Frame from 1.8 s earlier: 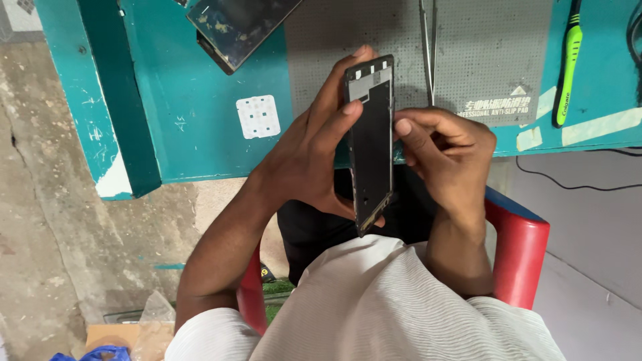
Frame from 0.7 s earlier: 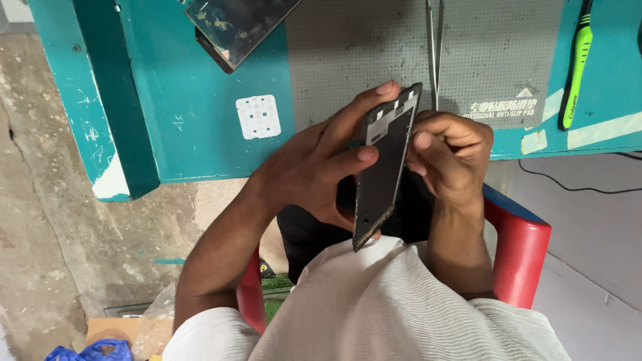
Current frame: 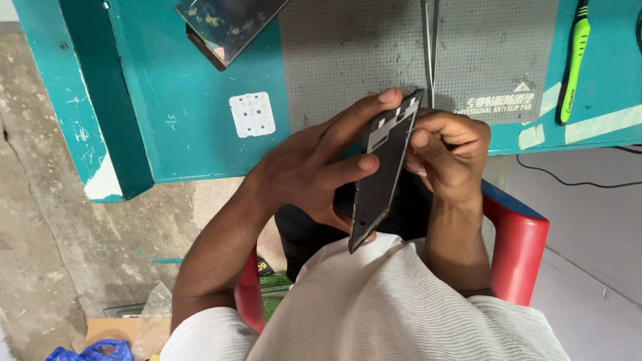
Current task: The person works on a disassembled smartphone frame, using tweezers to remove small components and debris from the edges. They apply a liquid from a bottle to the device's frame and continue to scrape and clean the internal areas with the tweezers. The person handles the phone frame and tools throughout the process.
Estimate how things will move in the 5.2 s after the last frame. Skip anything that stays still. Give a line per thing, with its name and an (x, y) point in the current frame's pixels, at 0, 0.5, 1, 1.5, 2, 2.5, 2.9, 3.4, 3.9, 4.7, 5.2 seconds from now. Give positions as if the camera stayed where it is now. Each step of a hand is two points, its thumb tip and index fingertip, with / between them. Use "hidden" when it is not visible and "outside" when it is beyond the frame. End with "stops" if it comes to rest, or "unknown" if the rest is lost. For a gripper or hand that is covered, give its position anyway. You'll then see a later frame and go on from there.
black smartphone frame: (383, 170) (356, 162) (328, 187) (347, 177) (357, 181) (352, 187) (334, 172) (326, 141) (341, 137) (353, 114) (357, 117)
green and black toothbrush: (578, 48) (578, 48) (578, 48) (578, 48) (578, 48) (578, 48) (578, 48) (578, 48) (578, 48) (515, 27) (505, 38)
left hand: (375, 236)/(365, 164) (361, 246)/(317, 135) (344, 263)/(254, 150) (359, 258)/(267, 144) (352, 260)/(278, 141) (354, 274)/(301, 135) (354, 255)/(284, 101) (354, 221)/(283, 72) (365, 214)/(298, 87) (379, 186)/(334, 66) (382, 190)/(338, 62)
right hand: (420, 133)/(412, 138) (411, 123)/(404, 109) (380, 94)/(378, 72) (407, 174)/(411, 156) (412, 191)/(422, 172) (401, 171)/(399, 156) (437, 185)/(433, 166) (518, 227)/(523, 211) (596, 95)/(622, 86) (523, 99)/(523, 71) (497, 99)/(500, 77)

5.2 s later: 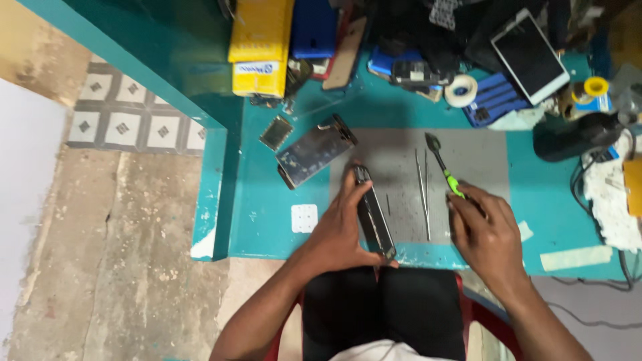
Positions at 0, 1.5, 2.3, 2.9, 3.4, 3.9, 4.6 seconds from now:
black smartphone frame: (374, 214) (367, 194) (375, 206) (380, 207) (388, 206) stops
green and black toothbrush: (450, 178) (462, 157) (473, 170) stops
metal tweezers: (423, 194) (423, 194) (432, 175) (439, 166) stops
left hand: (391, 267)/(365, 180) (385, 254)/(342, 170) (390, 259)/(359, 179) (395, 260)/(362, 178) (395, 256)/(359, 170) (393, 265)/(361, 174) (393, 261)/(362, 174)
right hand: (455, 209)/(451, 195) (456, 187)/(460, 170) (432, 226)/(428, 211) (447, 211)/(446, 197) (444, 215)/(447, 202) stops

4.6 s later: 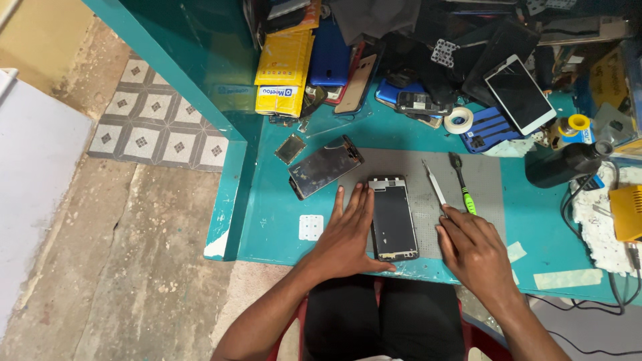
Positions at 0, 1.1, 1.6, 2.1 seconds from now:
left hand: (392, 274)/(366, 190) (377, 276)/(363, 188) outside/(14, 172) (57, 270)/(110, 234)

